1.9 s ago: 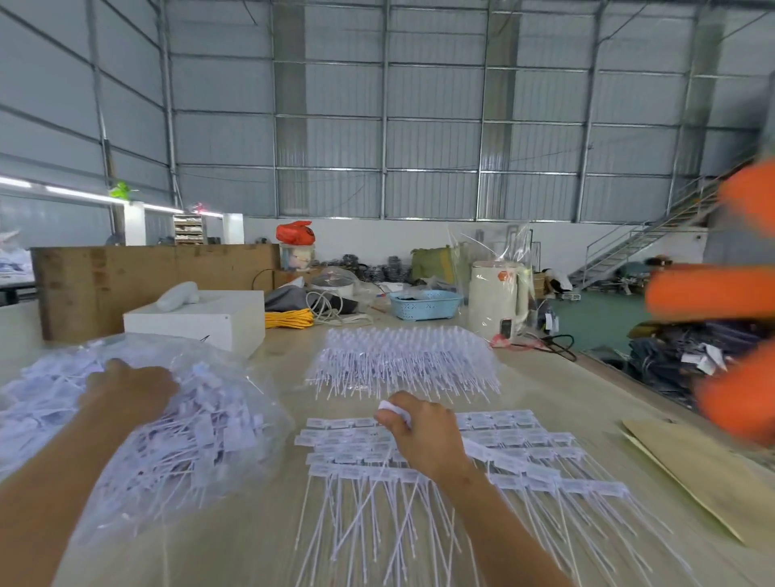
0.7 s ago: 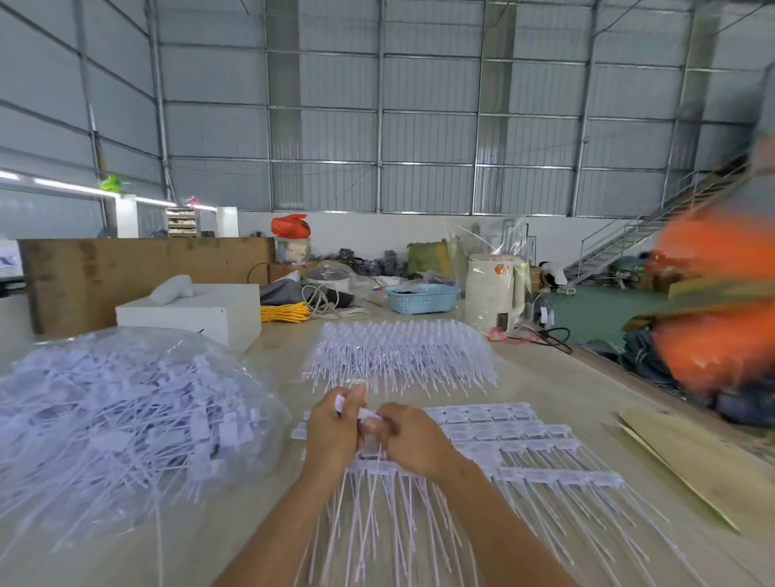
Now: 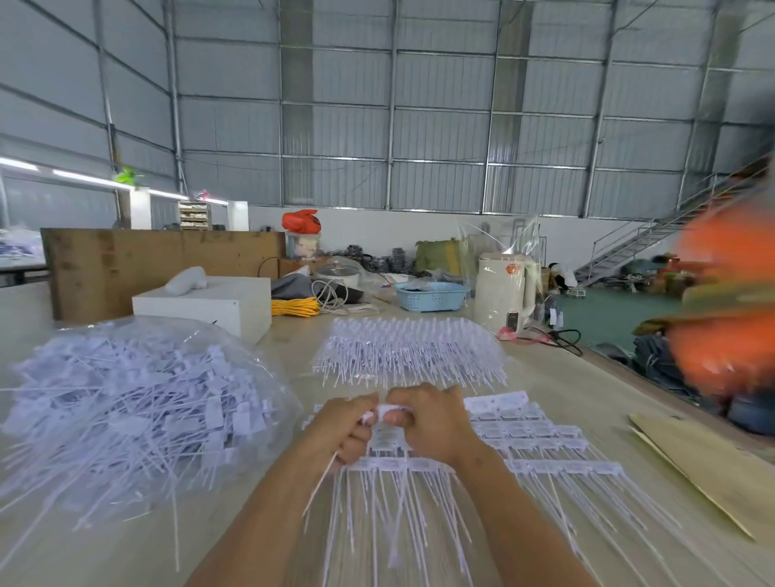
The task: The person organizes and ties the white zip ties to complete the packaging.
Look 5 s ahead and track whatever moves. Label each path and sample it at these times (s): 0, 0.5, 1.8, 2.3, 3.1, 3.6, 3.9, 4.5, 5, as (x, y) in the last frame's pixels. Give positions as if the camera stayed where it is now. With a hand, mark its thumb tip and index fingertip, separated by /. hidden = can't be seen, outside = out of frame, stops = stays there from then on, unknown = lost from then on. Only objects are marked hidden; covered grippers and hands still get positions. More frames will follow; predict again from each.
strip of white zip ties: (418, 442) (415, 438) (418, 431) (434, 441) (415, 437) (413, 442) (412, 448) (453, 425) (403, 442)
left hand: (376, 394)/(365, 420) (371, 365)/(392, 417) (363, 374)/(378, 403) (207, 354)/(199, 351) (370, 365)/(358, 384) (369, 386)/(383, 402) (377, 388)/(370, 424) (331, 379)/(323, 405) (364, 373)/(392, 420)
right hand: (391, 402)/(388, 406) (379, 407)/(361, 395) (379, 389)/(385, 397) (383, 397)/(390, 404) (379, 402)/(369, 392) (377, 412)/(378, 422) (379, 417)/(387, 434) (417, 382)/(422, 402) (384, 411)/(368, 389)

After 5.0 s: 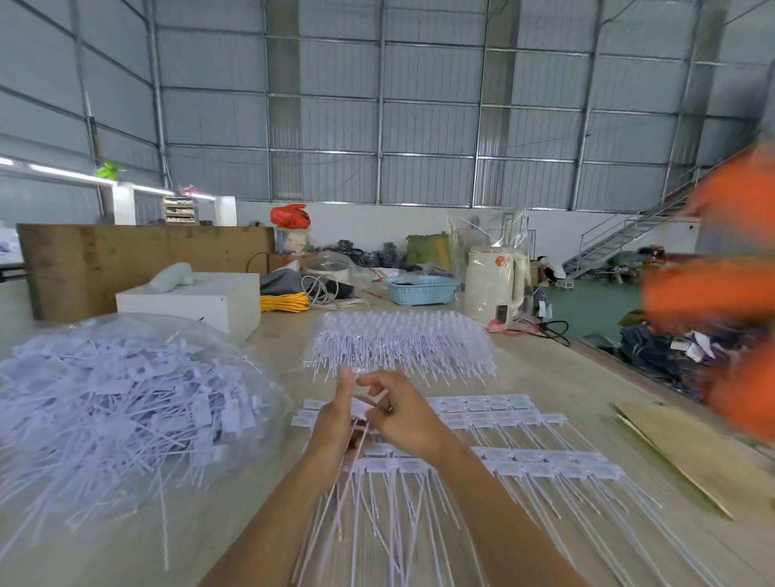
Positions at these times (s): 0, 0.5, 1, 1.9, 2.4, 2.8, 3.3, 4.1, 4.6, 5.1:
strip of white zip ties: (394, 433) (390, 431) (389, 422) (424, 411) (395, 410) (375, 415) (372, 404) (442, 376) (371, 370) hidden
left hand: (353, 366)/(382, 412) (364, 387)/(363, 411) (356, 373)/(357, 407) (192, 365)/(167, 337) (385, 375)/(378, 392) (365, 386)/(374, 403) (366, 382)/(363, 407) (353, 390)/(359, 396) (354, 379)/(372, 376) (140, 377)/(148, 366)
right hand: (374, 404)/(358, 382) (365, 412)/(376, 423) (359, 403)/(367, 411) (400, 389)/(412, 406) (388, 412)/(373, 403) (371, 399)/(370, 399) (376, 399)/(372, 407) (438, 347)/(438, 353) (387, 363)/(376, 367) (372, 419)/(371, 406)

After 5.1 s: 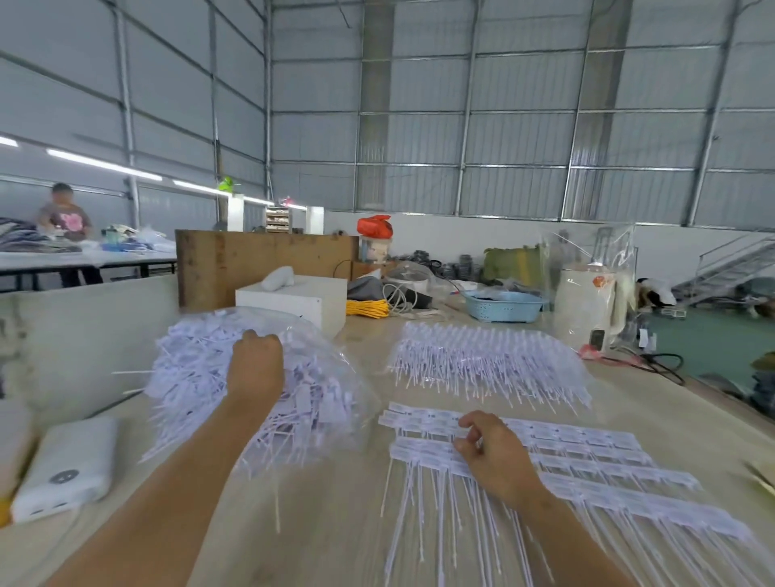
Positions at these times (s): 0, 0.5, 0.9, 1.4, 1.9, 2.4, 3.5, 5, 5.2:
strip of white zip ties: (551, 495) (551, 495) (564, 488) (564, 473) (597, 516) (628, 487) (601, 484) (596, 484) (585, 476)
left hand: (261, 363)/(267, 354) (341, 346)/(341, 338) (447, 429)/(423, 442) (427, 384)/(423, 411) (443, 399)/(434, 419) (382, 357)/(380, 375) (457, 401)/(445, 425) (497, 400)/(499, 433) (463, 409)/(469, 422)
right hand: (458, 432)/(457, 419) (467, 473)/(471, 463) (478, 460)/(473, 456) (438, 424)/(449, 440) (436, 430)/(443, 440) (475, 396)/(486, 408) (451, 420)/(456, 434) (477, 424)/(470, 402) (466, 449)/(477, 404)

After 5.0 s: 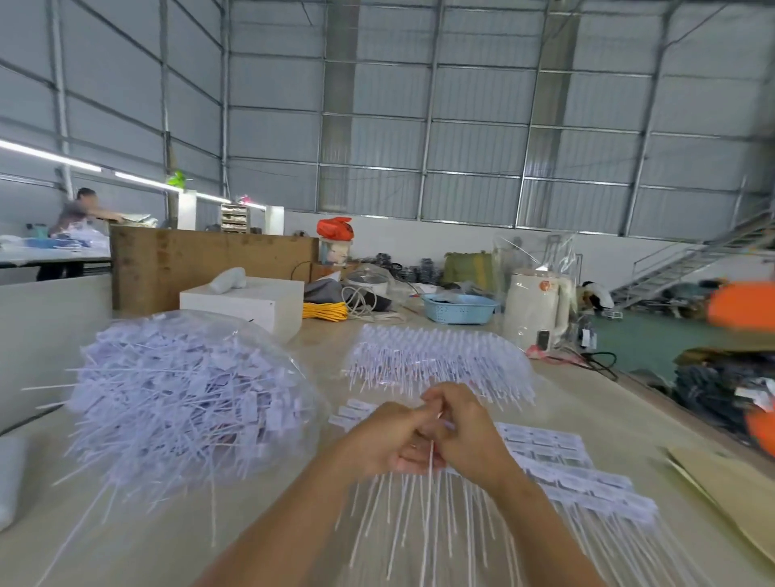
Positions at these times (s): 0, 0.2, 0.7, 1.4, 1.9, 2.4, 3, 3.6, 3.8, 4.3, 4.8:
strip of white zip ties: (533, 478) (522, 471) (522, 427) (516, 437) (572, 434) (496, 483) (497, 480) (499, 456) (518, 470) (512, 464) (507, 469)
left hand: (447, 400)/(448, 433) (415, 410)/(421, 423) (415, 400)/(423, 412) (404, 396)/(396, 421) (381, 404)/(386, 417) (396, 388)/(419, 426) (406, 405)/(398, 434) (403, 391)/(417, 415) (388, 376)/(390, 385) (274, 368)/(250, 359) (440, 396)/(438, 430)
right hand: (428, 425)/(421, 403) (417, 450)/(429, 405) (542, 431)/(523, 418) (418, 416)/(412, 421) (458, 381)/(469, 400) (397, 420)/(391, 407) (406, 428)/(410, 443) (413, 402)/(412, 411) (425, 409)/(419, 409) (416, 406)/(410, 405) (412, 425)/(422, 368)

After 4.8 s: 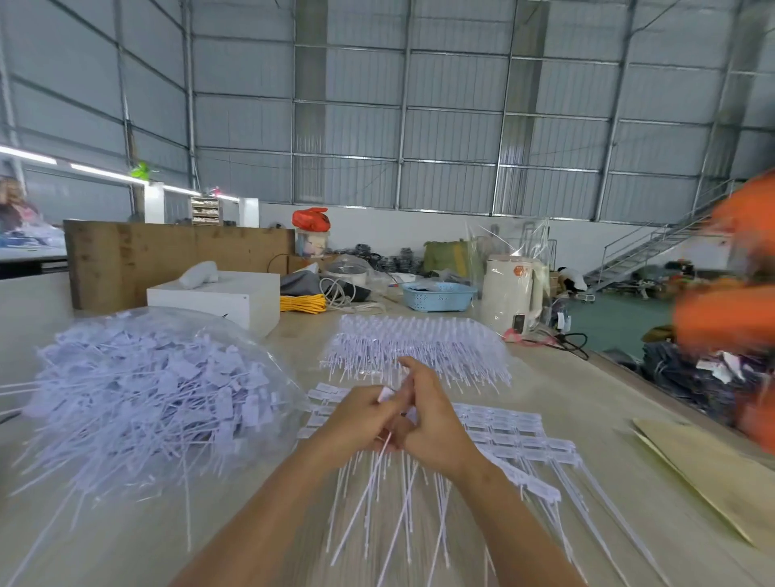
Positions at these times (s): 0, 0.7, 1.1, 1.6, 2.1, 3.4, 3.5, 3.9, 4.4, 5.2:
strip of white zip ties: (478, 450) (447, 438) (437, 431) (436, 436) (492, 431) (433, 440) (432, 441) (432, 433) (418, 417) (420, 414)
left hand: (413, 383)/(412, 416) (376, 386)/(370, 419) (375, 373)/(391, 402) (376, 380)/(386, 400) (283, 330)/(281, 354) (388, 387)/(397, 408) (386, 391)/(390, 418) (380, 388)/(374, 415) (373, 367)/(396, 410) (382, 384)/(375, 406)
right hand: (386, 413)/(395, 356) (388, 409)/(393, 415) (396, 407)/(389, 417) (387, 411)/(394, 422) (442, 391)/(458, 413) (402, 414)/(405, 425) (403, 418)/(410, 440) (403, 405)/(405, 414) (415, 406)/(391, 402) (415, 406)/(416, 416)

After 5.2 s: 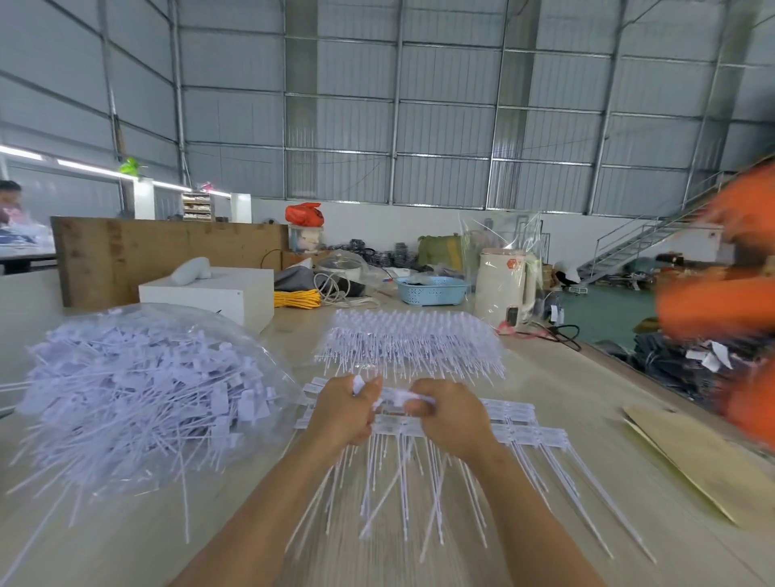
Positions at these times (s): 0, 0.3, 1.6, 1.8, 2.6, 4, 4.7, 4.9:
clear plastic bag of white zip ties: (153, 396) (153, 396) (153, 396) (153, 396) (153, 396) (147, 390) (155, 371) (145, 378)
strip of white zip ties: (414, 405) (464, 387) (410, 403) (405, 407) (464, 387) hidden hidden hidden
left hand: (376, 376)/(370, 398) (294, 330)/(304, 352) (394, 385)/(392, 407) (390, 379)/(392, 398) (359, 381)/(362, 396) (232, 405)/(214, 372) (238, 391)/(248, 354) (246, 369)/(245, 343)
right hand: (409, 397)/(410, 407) (448, 379)/(466, 397) (406, 405)/(411, 391) (401, 406)/(399, 421) (452, 366)/(456, 371) (261, 404)/(280, 390) (249, 293)/(239, 316) (258, 287)/(256, 314)

